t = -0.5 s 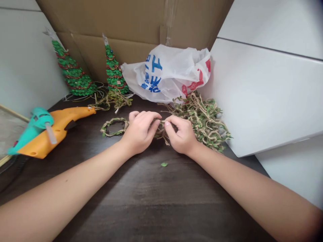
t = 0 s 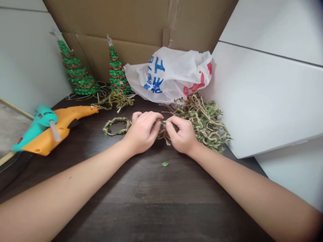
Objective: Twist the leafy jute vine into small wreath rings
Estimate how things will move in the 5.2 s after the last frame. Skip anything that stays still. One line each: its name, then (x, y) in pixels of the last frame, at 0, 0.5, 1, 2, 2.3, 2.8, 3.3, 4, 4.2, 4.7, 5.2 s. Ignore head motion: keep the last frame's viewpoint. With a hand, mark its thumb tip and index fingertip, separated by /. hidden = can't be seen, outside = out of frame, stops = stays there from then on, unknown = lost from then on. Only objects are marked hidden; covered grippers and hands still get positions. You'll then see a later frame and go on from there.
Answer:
left hand: (159, 123)/(163, 120) (158, 121)/(160, 120) (157, 120)/(159, 119) (162, 123)/(163, 126) (160, 122)/(161, 125) (160, 124)/(157, 130) (157, 121)/(157, 125) (158, 120)/(161, 120) (155, 118)/(159, 119) (154, 117)/(156, 118) (156, 119)/(156, 121)
right hand: (166, 123)/(165, 130) (167, 121)/(164, 125) (166, 120)/(161, 120) (165, 122)/(157, 119) (166, 120)/(161, 121) (164, 124)/(164, 130) (161, 124)/(172, 132) (165, 121)/(166, 129) (166, 121)/(163, 124) (163, 122)/(161, 121) (164, 121)/(162, 124)

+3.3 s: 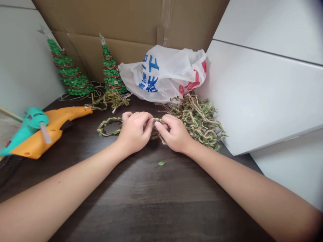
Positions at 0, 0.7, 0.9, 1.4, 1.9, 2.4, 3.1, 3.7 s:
left hand: (152, 121)/(153, 124) (153, 120)/(157, 120) (150, 118)/(155, 118) (149, 117)/(151, 118) (151, 119)/(151, 121) (154, 121)/(154, 124) (154, 121)/(158, 115) (152, 121)/(153, 122)
right hand: (156, 124)/(168, 131) (160, 121)/(162, 128) (161, 120)/(159, 124) (158, 121)/(157, 120) (160, 120)/(158, 124) (158, 123)/(157, 129) (158, 122)/(155, 122) (162, 119)/(158, 119)

